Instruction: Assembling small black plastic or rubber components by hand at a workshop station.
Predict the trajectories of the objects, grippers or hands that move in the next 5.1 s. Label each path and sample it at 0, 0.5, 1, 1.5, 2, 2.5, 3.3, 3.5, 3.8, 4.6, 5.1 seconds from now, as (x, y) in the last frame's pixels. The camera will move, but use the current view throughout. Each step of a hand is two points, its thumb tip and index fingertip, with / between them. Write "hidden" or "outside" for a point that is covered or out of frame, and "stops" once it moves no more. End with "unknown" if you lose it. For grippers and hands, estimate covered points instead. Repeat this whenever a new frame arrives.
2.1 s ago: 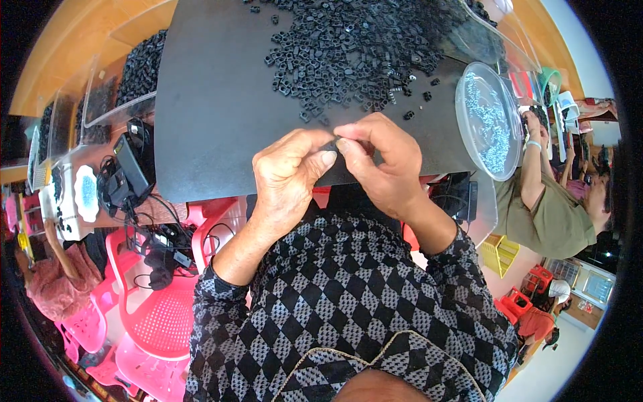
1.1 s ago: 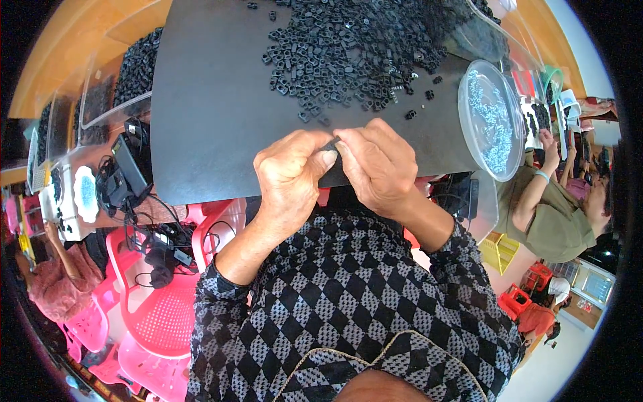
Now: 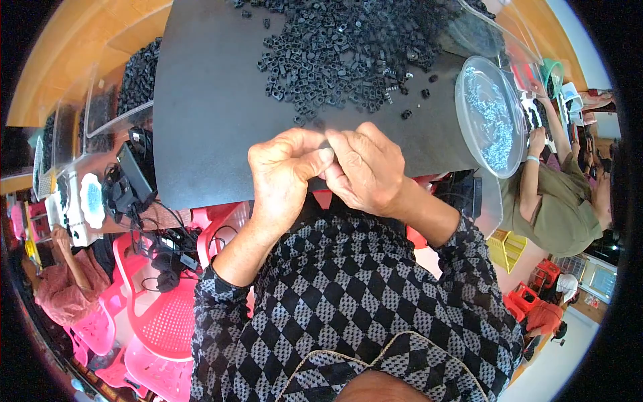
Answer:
small black plastic housing: (325, 145) (347, 143) hidden hidden hidden hidden hidden hidden hidden hidden hidden
small black plastic housing: hidden hidden hidden hidden hidden hidden hidden hidden hidden (339, 118) (327, 123)
tiny metal spring: (409, 75) (409, 75) (409, 75) (407, 78) (405, 80) (415, 83) (426, 96) (426, 94) (419, 94) (357, 122) (336, 130)
left hand: (334, 150)/(329, 141) (345, 148)/(338, 135) (314, 129)/(312, 116) (320, 135)/(318, 119) (320, 138)/(322, 123) (372, 144)/(391, 121) (396, 65)/(398, 55) (394, 59)/(395, 56) (386, 60)/(378, 51) (333, 118)/(331, 107) (328, 125)/(323, 100)
right hand: (330, 162)/(332, 133) (349, 152)/(357, 121) (508, 5)/outside (414, 82)/(412, 73) (406, 83)/(411, 77) (418, 89)/(420, 81) (429, 105)/(436, 98) (424, 102)/(433, 95) (417, 103)/(426, 96) (363, 128)/(368, 113) (343, 136)/(347, 124)

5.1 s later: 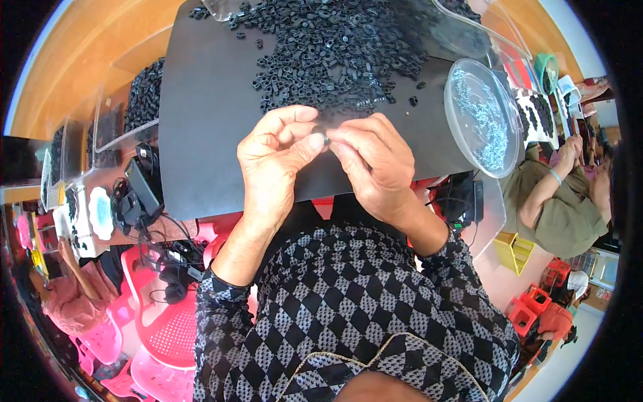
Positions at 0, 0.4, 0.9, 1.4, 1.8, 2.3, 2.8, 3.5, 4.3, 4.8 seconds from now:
small black plastic housing: (320, 134) (319, 138) (320, 145) (321, 142) (314, 146) (319, 150) stops
left hand: (321, 135)/(315, 112) (322, 149)/(317, 129) (319, 154)/(321, 135) (320, 151)/(316, 134) (316, 154)/(314, 141) (322, 159)/(319, 143) stops
right hand: (336, 145)/(337, 133) (341, 142)/(340, 128) (336, 143)/(332, 127) (331, 159)/(331, 128) (366, 142)/(360, 123) (377, 108)/(372, 101) (366, 113)/(370, 107) (344, 134)/(343, 124) (428, 110)/(430, 102) (417, 104)/(421, 103)

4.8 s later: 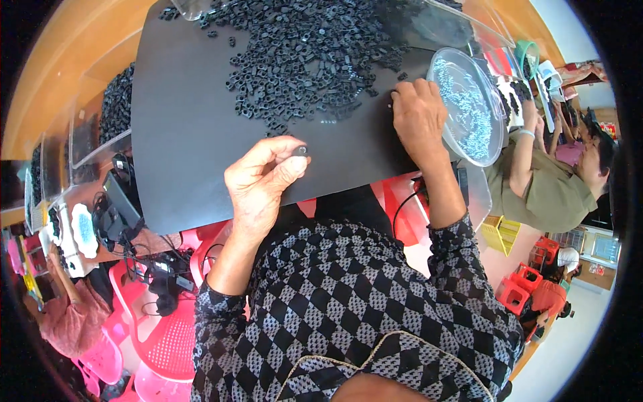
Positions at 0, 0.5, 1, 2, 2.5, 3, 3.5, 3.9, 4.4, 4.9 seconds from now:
small black plastic plunger: (393, 94) (364, 110) (315, 137) (304, 152) (307, 150) (305, 157) (304, 155) (306, 156) stops
right hand: (397, 95)/(401, 94) (377, 111)/(379, 103) (328, 134)/(322, 123) (320, 151)/(315, 139) (323, 152)/(320, 140) (320, 154)/(315, 145) (320, 152)/(319, 145) stops

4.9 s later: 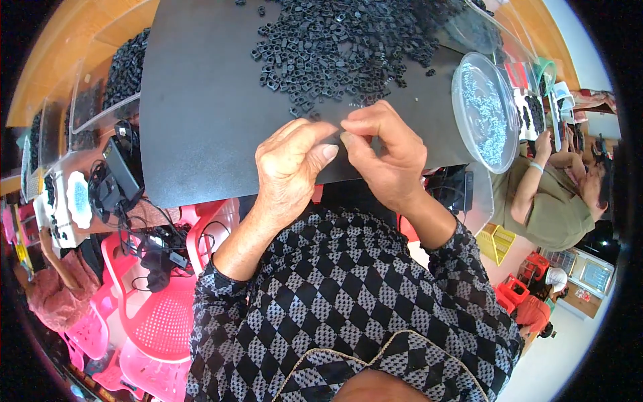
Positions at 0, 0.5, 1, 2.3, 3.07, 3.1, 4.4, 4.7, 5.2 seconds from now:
left hand: (334, 149)/(329, 133) (336, 149)/(332, 135) (334, 153)/(330, 136) (335, 136)/(333, 120) (333, 139)/(339, 136) (332, 139)/(338, 138) (300, 128)/(307, 107) (306, 123)/(311, 106) (319, 78)/(326, 66)
right hand: (347, 134)/(350, 126) (349, 137)/(352, 128) (348, 140)/(351, 132) (341, 149)/(345, 110) (337, 147)/(348, 112) (337, 147)/(348, 113) (491, 6)/outside (380, 103)/(384, 95) (351, 118)/(356, 110)

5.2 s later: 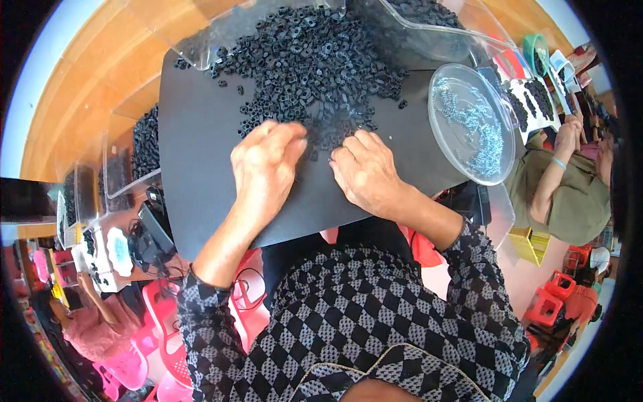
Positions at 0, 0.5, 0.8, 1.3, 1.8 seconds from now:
tiny metal spring: (335, 159) (343, 156) (348, 147) (355, 141) (354, 142)
left hand: (296, 143)/(299, 132) (297, 109)/(306, 106) (325, 105)/(321, 100) (319, 107)/(318, 94) (336, 101)/(333, 94)
right hand: (338, 166)/(338, 160) (346, 162)/(355, 158) (351, 154)/(359, 150) (358, 147)/(365, 141) (357, 143)/(360, 138)

